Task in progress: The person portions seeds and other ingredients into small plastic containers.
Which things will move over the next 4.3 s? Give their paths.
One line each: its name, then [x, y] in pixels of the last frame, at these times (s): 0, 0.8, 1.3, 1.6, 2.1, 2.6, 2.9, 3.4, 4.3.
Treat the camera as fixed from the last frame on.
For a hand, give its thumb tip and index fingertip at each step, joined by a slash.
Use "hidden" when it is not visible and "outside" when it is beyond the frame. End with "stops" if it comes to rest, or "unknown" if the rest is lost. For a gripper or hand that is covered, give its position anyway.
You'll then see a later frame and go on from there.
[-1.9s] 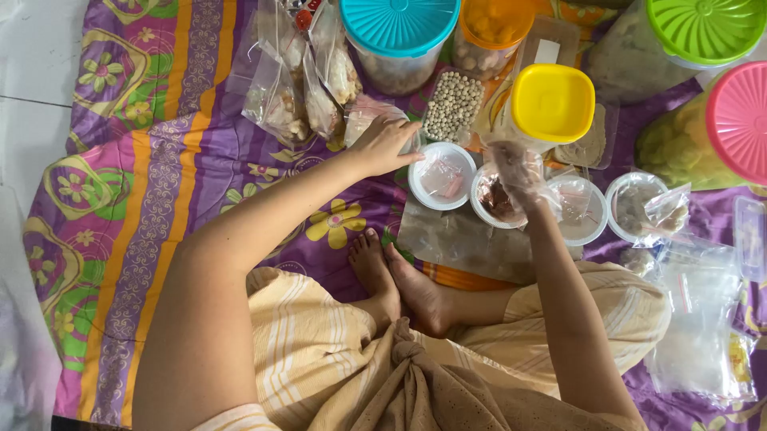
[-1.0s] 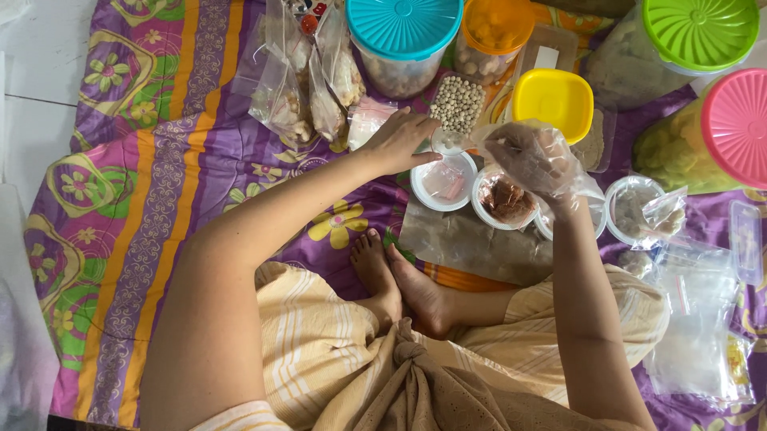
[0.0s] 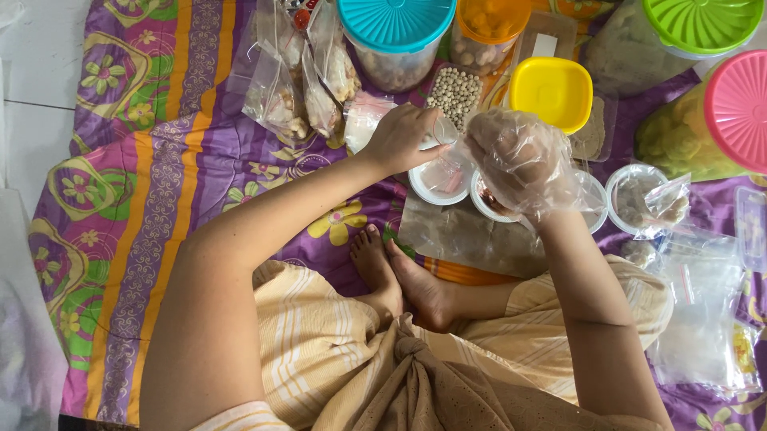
small clear plastic bag of white seeds: [442, 131] [407, 122] [398, 125] [398, 125] [402, 127] [402, 131] stops
left hand: [447, 150]/[441, 116] [427, 125]/[414, 112] [416, 132]/[405, 118] [417, 133]/[404, 119] [421, 136]/[409, 120] [420, 141]/[410, 127] [417, 142]/[408, 127] [415, 144]/[406, 129] [414, 147]/[405, 133]
right hand: [481, 129]/[479, 130] [490, 124]/[484, 123] [460, 123]/[454, 123] [479, 140]/[461, 131] [479, 150]/[473, 155] [478, 136]/[471, 131] [448, 138]/[462, 151] [469, 137]/[469, 136] [457, 135]/[466, 134]

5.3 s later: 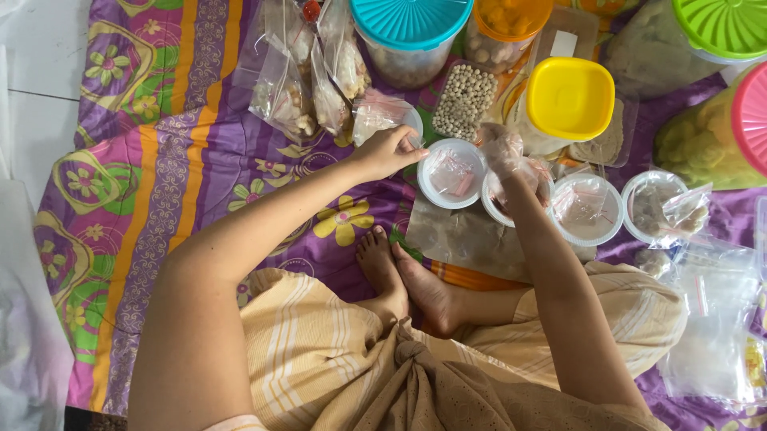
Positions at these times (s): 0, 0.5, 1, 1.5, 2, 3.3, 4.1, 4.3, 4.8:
small clear plastic bag of white seeds: [411, 142] [414, 141] [412, 142] [413, 145] [417, 142] [440, 108] [431, 133] [431, 137] [461, 137]
left hand: [426, 155]/[416, 138] [428, 154]/[420, 137] [429, 156]/[419, 139] [430, 157]/[419, 140] [432, 156]/[424, 133] [450, 131]/[446, 88] [443, 145]/[431, 116] [444, 149]/[433, 119] [472, 152]/[462, 123]
right hand: [481, 129]/[476, 125] [468, 133]/[487, 145] [482, 141]/[494, 135] [461, 142]/[476, 133] [499, 140]/[498, 140] [488, 133]/[488, 136] [492, 131]/[490, 128] [496, 134]/[498, 131] [517, 140]/[514, 136]

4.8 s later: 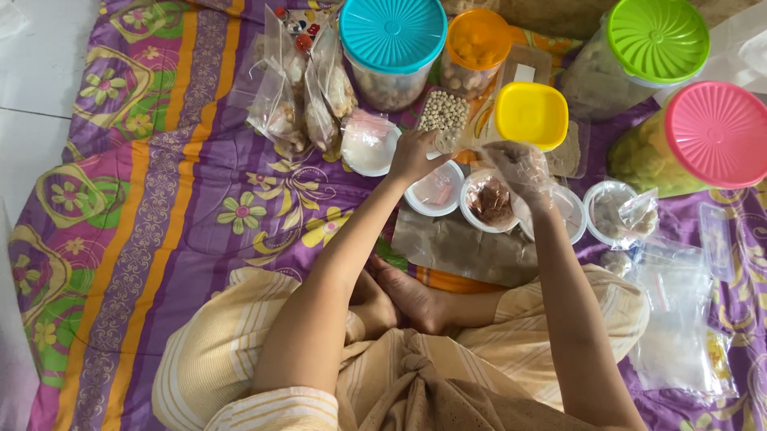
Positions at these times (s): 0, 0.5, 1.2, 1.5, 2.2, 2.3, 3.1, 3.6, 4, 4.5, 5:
small clear plastic bag of white seeds: [441, 146] [445, 147] [451, 150] [433, 148] [426, 165] [426, 166] [436, 133] [375, 139] [381, 144] [382, 142] [388, 144]
left hand: [451, 159]/[441, 133] [457, 160]/[449, 136] [462, 162]/[454, 134] [444, 158]/[436, 136] [440, 171]/[433, 147] [440, 172]/[433, 146] [451, 129]/[438, 117] [384, 131]/[378, 126] [390, 129]/[388, 125] [394, 132]/[387, 124] [402, 138]/[385, 125]
right hand: [490, 144]/[487, 142] [494, 148]/[492, 144] [485, 150]/[476, 145] [551, 154]/[542, 129] [676, 245]/[694, 239] [678, 246]/[695, 240] [625, 229]/[629, 236] [468, 153]/[468, 154] [469, 139]/[471, 144] [452, 154]/[445, 158] [466, 133]/[462, 139]

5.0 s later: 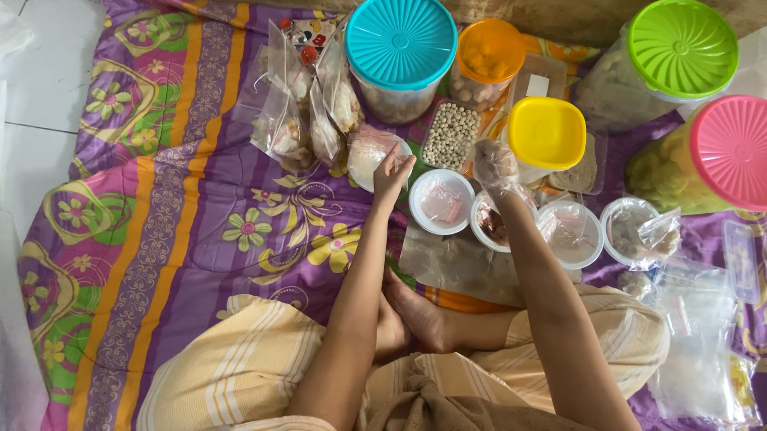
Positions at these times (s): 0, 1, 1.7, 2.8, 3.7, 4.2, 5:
small clear plastic bag of white seeds: [399, 162] [413, 170] [416, 171] [418, 171] [413, 170] [406, 167] [407, 168]
left hand: [414, 157]/[396, 141] [432, 168]/[415, 149] [438, 173]/[419, 151] [436, 171]/[416, 151] [434, 170]/[414, 148] [425, 165]/[406, 146] [428, 167]/[407, 146]
right hand: [480, 148]/[476, 153] [465, 168]/[460, 166] [480, 158]/[476, 163] [495, 163]/[489, 162] [480, 161]/[476, 165] [479, 161]/[475, 164] [474, 160]/[469, 167]

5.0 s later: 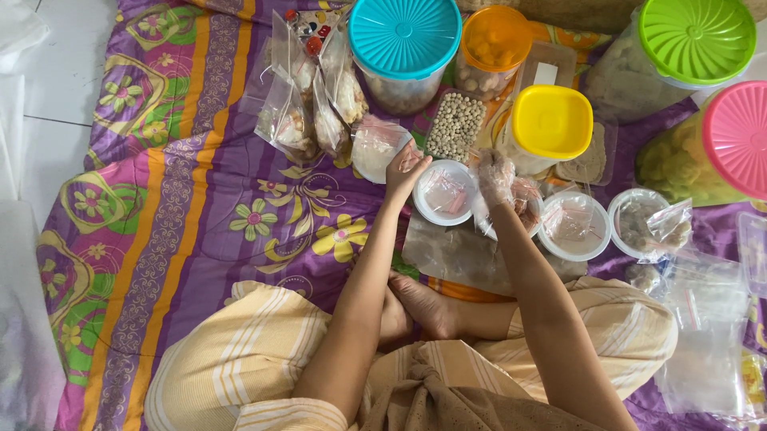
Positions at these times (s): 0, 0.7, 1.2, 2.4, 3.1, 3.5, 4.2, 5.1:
small clear plastic bag of white seeds: [411, 159] [412, 161] [420, 162] [434, 165] [440, 168] [445, 159] [447, 167] [409, 158]
left hand: [433, 158]/[411, 137] [434, 160]/[413, 138] [440, 169]/[421, 141] [450, 172]/[433, 139] [460, 174]/[443, 140] [469, 173]/[447, 134] [442, 155]/[449, 143] [401, 150]/[403, 141]
right hand: [480, 151]/[476, 158] [476, 152]/[471, 153] [491, 157]/[487, 164] [511, 163]/[506, 173] [484, 154]/[481, 146] [492, 155]/[482, 151] [523, 169]/[505, 170] [483, 148]/[483, 144]

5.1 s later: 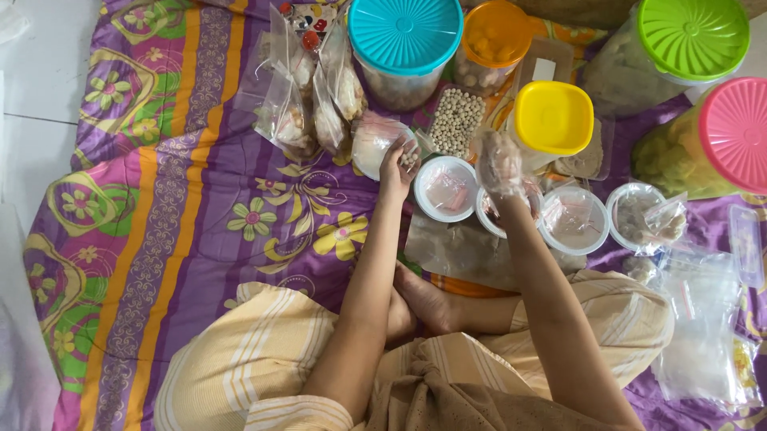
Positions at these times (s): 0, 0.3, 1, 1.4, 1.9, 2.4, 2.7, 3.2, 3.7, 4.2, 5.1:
right hand: [486, 143]/[485, 139] [476, 139]/[478, 132] [495, 140]/[487, 150] [503, 139]/[491, 138] [471, 148]/[472, 143] [479, 151]/[470, 146] [486, 149]/[479, 153] [488, 149]/[483, 143] [498, 141]/[489, 138] [507, 145]/[498, 142] [508, 147]/[498, 146]

